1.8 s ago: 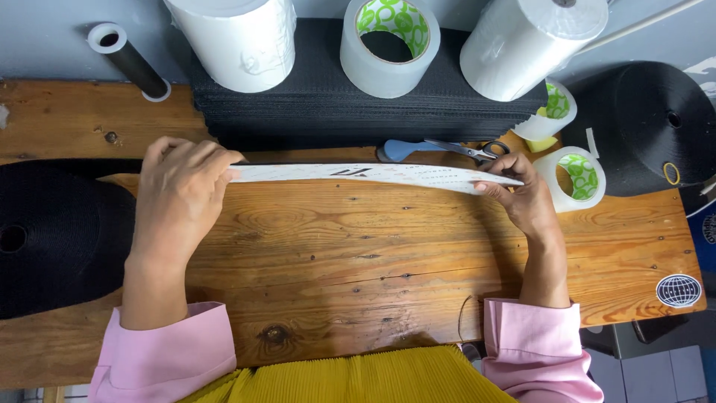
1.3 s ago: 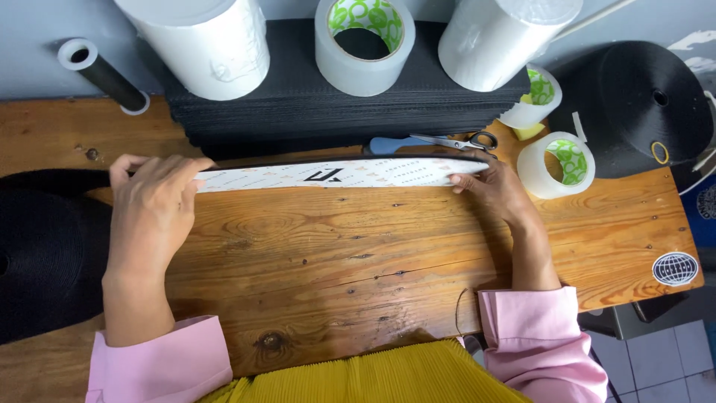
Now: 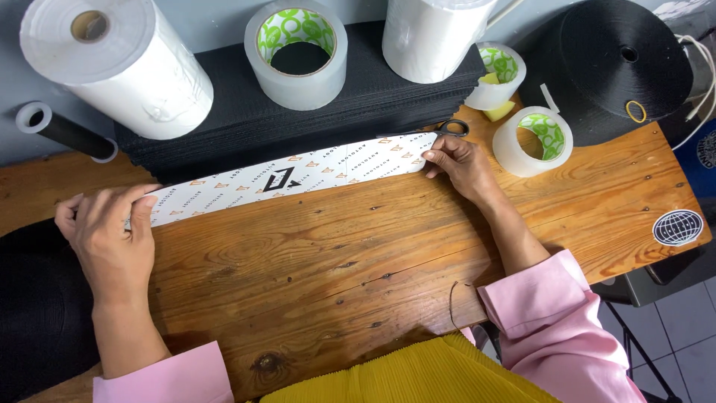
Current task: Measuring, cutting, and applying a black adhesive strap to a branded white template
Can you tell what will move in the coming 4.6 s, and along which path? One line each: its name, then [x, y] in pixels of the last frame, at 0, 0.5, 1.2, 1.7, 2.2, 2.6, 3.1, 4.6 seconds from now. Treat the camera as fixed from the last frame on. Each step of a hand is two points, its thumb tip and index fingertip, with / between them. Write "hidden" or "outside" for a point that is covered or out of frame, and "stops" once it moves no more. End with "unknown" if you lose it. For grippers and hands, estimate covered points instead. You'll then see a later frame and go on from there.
right hand: [423, 154]/[431, 162] [431, 151]/[439, 157] [432, 151]/[435, 156] [430, 152]/[439, 157] [434, 149]/[442, 154] [429, 148]/[437, 154] [436, 151]/[432, 140] [441, 146]/[443, 151]

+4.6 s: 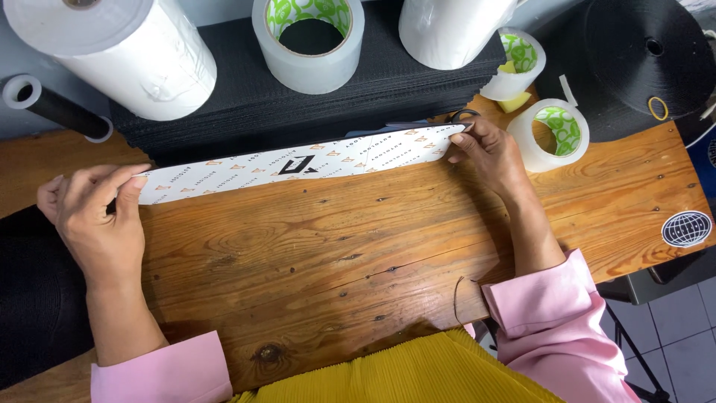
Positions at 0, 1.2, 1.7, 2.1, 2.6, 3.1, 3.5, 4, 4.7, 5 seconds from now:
white branded template card: [302, 163] [315, 168] [321, 172] [323, 172] [325, 172] [321, 173] stops
left hand: [139, 171]/[143, 168] [152, 183]/[149, 182] [150, 191]/[136, 193] [146, 191]/[138, 199] [149, 190]/[137, 196] [153, 190]/[143, 196] [156, 195]/[150, 195] [149, 192]/[144, 198] [156, 195]/[145, 198] [153, 200]/[150, 196]
right hand: [453, 135]/[455, 141] [477, 133]/[480, 140] [489, 137]/[486, 131] [493, 137]/[491, 133] [494, 140]/[490, 138] [485, 133]/[486, 140] [486, 132]/[489, 140] [489, 136]/[482, 137] [489, 137]/[483, 140] [488, 135]/[489, 144]

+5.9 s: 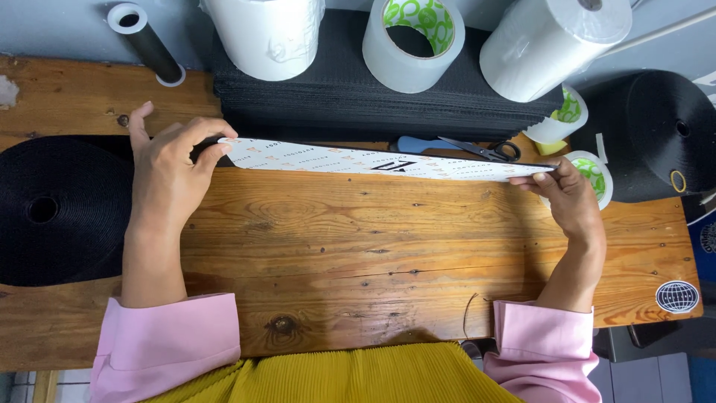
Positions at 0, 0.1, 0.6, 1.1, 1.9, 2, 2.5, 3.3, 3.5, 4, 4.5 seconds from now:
white branded template card: [388, 165] [388, 164] [389, 163] [388, 163] [391, 173] [390, 174] [383, 186] [397, 212] [399, 214] [422, 235] [442, 223]
left hand: [228, 140]/[227, 137] [227, 138]/[226, 137] [229, 130]/[227, 138] [226, 132]/[223, 134] [229, 146]/[235, 145] [228, 146]/[237, 145] [233, 144]/[244, 148] [262, 179]/[270, 173] [266, 181]/[276, 181] [292, 191]/[298, 197] [302, 197]/[315, 181]
right hand: [538, 171]/[536, 174] [539, 171]/[536, 175] [537, 171]/[534, 173] [538, 171]/[540, 179] [539, 172]/[536, 180] [539, 174]/[536, 181] [527, 188]/[522, 180] [531, 208]/[536, 199] [527, 212]/[538, 197] [321, 203]/[320, 193] [318, 214]/[316, 205]

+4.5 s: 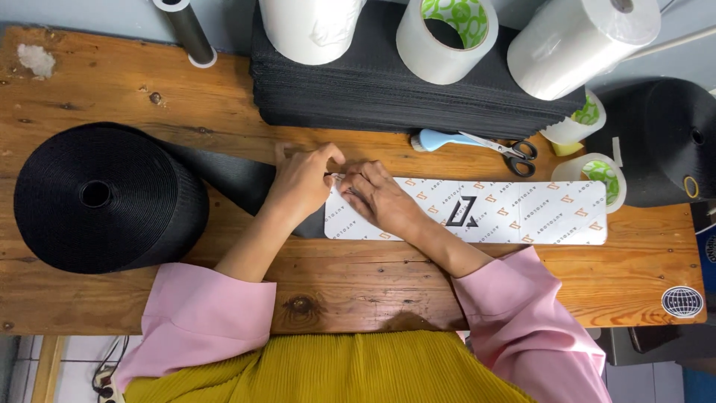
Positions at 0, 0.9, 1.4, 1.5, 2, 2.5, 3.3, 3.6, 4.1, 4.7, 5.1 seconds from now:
white branded template card: [465, 210] [498, 215] [499, 214] [498, 215] [497, 215] [496, 214] [497, 213] stops
large roll of black strap: [107, 197] [107, 197] [107, 197] [107, 197] [107, 197] [143, 198] [109, 167] [109, 163] [145, 187] stops
left hand: [330, 179]/[343, 164] [361, 177]/[369, 161] [351, 175]/[366, 157] [352, 175]/[365, 154] [355, 174]/[366, 156] [310, 160]/[317, 137] [226, 146]/[226, 132] [113, 126]/[109, 112] [293, 183]/[289, 156] [335, 178]/[340, 161] [374, 177]/[362, 170]
right hand: [343, 196]/[343, 187] [373, 196]/[369, 171] [375, 195]/[371, 170] [374, 195]/[370, 170] [373, 195]/[369, 171] [373, 194]/[371, 170] [375, 193]/[370, 169] [375, 193]/[370, 169] [377, 195]/[377, 172] stops

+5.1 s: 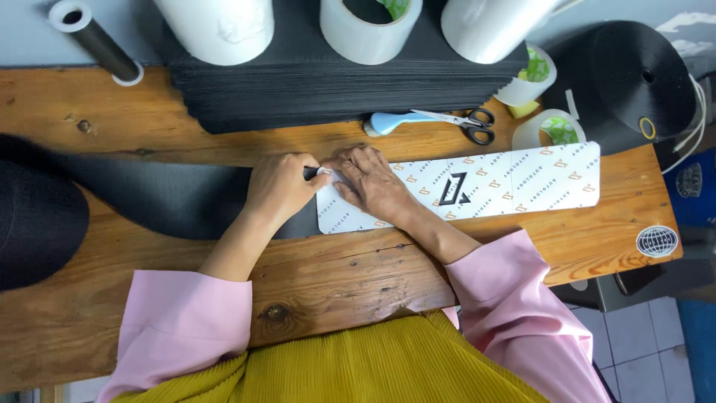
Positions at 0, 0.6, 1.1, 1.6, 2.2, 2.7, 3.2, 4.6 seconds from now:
white branded template card: [459, 187] [449, 186] [433, 185] [430, 181] [419, 180] [419, 182] stops
clear tape roll with green core: [550, 132] [550, 132] [550, 132] [551, 125] [545, 117] [562, 134] [574, 94] [558, 58]
left hand: [327, 173]/[315, 168] [312, 184]/[303, 176] [301, 185]/[292, 180] [297, 183]/[289, 179] [283, 183]/[275, 179] [285, 183]/[276, 179] [283, 184]/[272, 184] [286, 183]/[276, 179]
right hand: [334, 190]/[334, 169] [330, 189]/[336, 170] [420, 126]/[432, 117] [572, 115]/[570, 116] [548, 111]/[537, 109] [562, 119]/[568, 115] [579, 104]/[592, 79] [537, 128]/[532, 142]

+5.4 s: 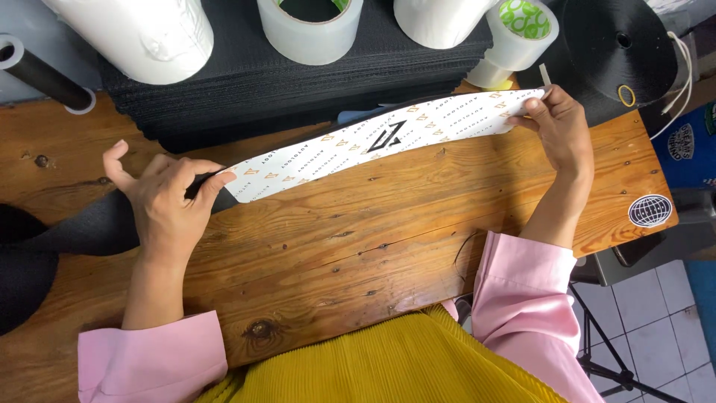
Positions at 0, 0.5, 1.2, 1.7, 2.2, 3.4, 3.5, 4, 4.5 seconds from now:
white branded template card: [383, 138] [386, 148] [385, 148] [379, 144] [377, 152] [376, 153] [376, 153] [377, 155] [389, 164]
left hand: [234, 164]/[213, 173] [231, 167]/[211, 175] [225, 169]/[212, 172] [216, 161]/[208, 170] [207, 159]/[204, 169] [210, 159]/[205, 167] [210, 159]/[205, 169] [208, 159]/[204, 168] [238, 179]/[232, 175]
right hand: [529, 98]/[528, 105] [526, 107]/[525, 104] [526, 107]/[526, 106] [525, 110]/[526, 115] [521, 116]/[524, 124] [517, 116]/[521, 125] [517, 116]/[525, 128] [518, 119]/[521, 130] [521, 117]/[518, 124]

